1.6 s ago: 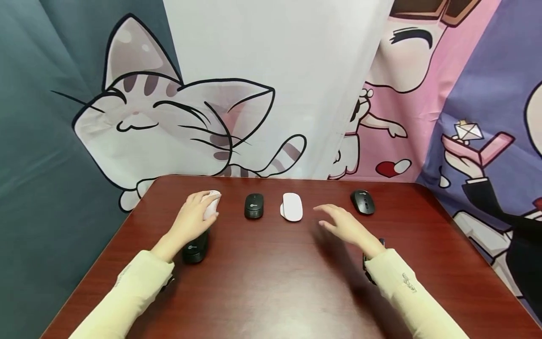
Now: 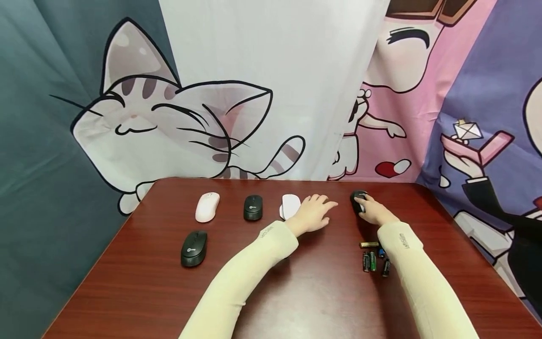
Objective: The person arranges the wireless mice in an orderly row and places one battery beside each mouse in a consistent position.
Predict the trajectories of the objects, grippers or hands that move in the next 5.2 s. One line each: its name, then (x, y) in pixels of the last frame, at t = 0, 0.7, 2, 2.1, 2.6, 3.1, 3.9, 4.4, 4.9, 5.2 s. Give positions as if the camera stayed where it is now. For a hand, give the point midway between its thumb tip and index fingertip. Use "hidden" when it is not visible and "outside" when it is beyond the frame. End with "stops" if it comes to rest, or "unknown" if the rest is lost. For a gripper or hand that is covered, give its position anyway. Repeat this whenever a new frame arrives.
black wireless mouse: (359, 201) (361, 202) (365, 211) (366, 211) (365, 211) (360, 215) (359, 222) (349, 222) (344, 225) (342, 224)
left hand: (333, 211) (335, 212) (361, 216) (365, 217) (364, 218) (362, 224) (362, 223) (355, 225) (351, 226) (350, 226)
right hand: (359, 207) (363, 212) (398, 217) (404, 218) (407, 218) (407, 219) (402, 216) (399, 216) (397, 216) (392, 216)

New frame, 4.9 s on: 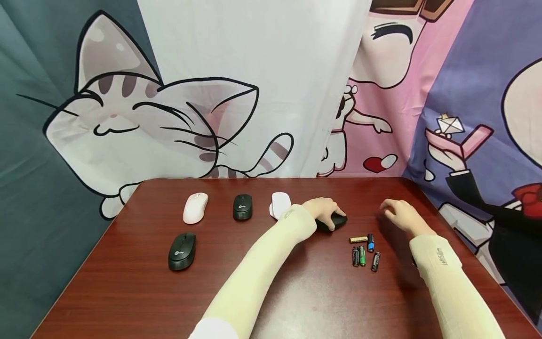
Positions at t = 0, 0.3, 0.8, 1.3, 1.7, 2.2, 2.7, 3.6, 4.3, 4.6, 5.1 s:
black wireless mouse: (334, 221) (332, 221) (317, 212) (276, 210) (250, 215) (241, 232) (242, 237) stops
left hand: (340, 223) (340, 223) (321, 213) (280, 210) (255, 215) (245, 229) (247, 235) (249, 233) (248, 235) (246, 239) (246, 242)
right hand: (384, 211) (379, 211) (371, 210) (361, 212) (355, 211) (349, 212) (352, 214) (350, 213) stops

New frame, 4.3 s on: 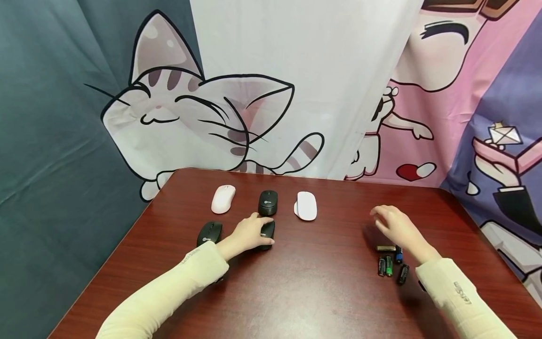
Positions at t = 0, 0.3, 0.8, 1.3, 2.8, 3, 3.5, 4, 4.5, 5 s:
black wireless mouse: (267, 233) (267, 234) (266, 235) (266, 236) (258, 239) stops
gold battery: (385, 249) (385, 249) (385, 249) (385, 249) (379, 247) (378, 247) (380, 241) (366, 222) (342, 201) (307, 195)
left hand: (273, 231) (271, 235) (271, 238) (271, 234) (208, 212) (205, 214) (204, 214) (208, 211) (222, 204) (223, 191)
right hand: (374, 219) (375, 220) (376, 221) (375, 223) (381, 250) (381, 249) (379, 243) (366, 226) (339, 202) (304, 196)

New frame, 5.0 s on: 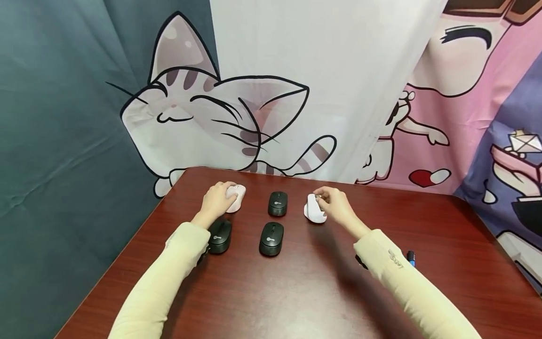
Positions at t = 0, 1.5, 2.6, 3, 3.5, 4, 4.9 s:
gold battery: (318, 197) hidden hidden hidden (251, 201) stops
right hand: (315, 198) (248, 200) (244, 205) (245, 205) (254, 193) (285, 172) (348, 193)

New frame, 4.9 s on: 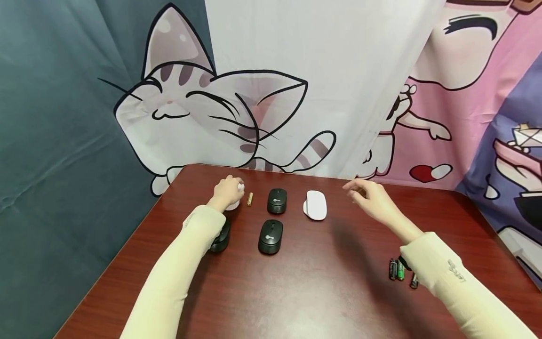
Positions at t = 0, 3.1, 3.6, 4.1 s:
blue and black battery: hidden (414, 257) (411, 253) (375, 212)
left hand: (241, 188) (285, 198) stops
right hand: (348, 190) (413, 253) (405, 245) (370, 207)

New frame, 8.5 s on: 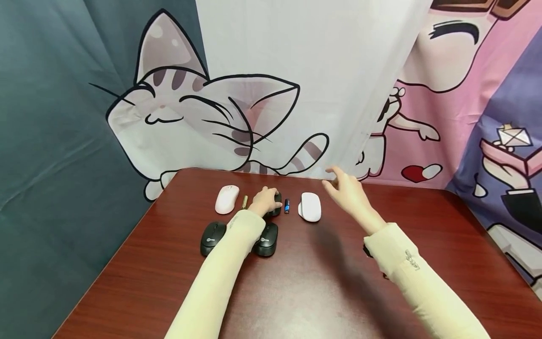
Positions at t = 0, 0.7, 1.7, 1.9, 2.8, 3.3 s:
left hand: (279, 199) (282, 198) (317, 201) stops
right hand: (324, 177) (357, 204) (394, 255) (395, 260) unknown

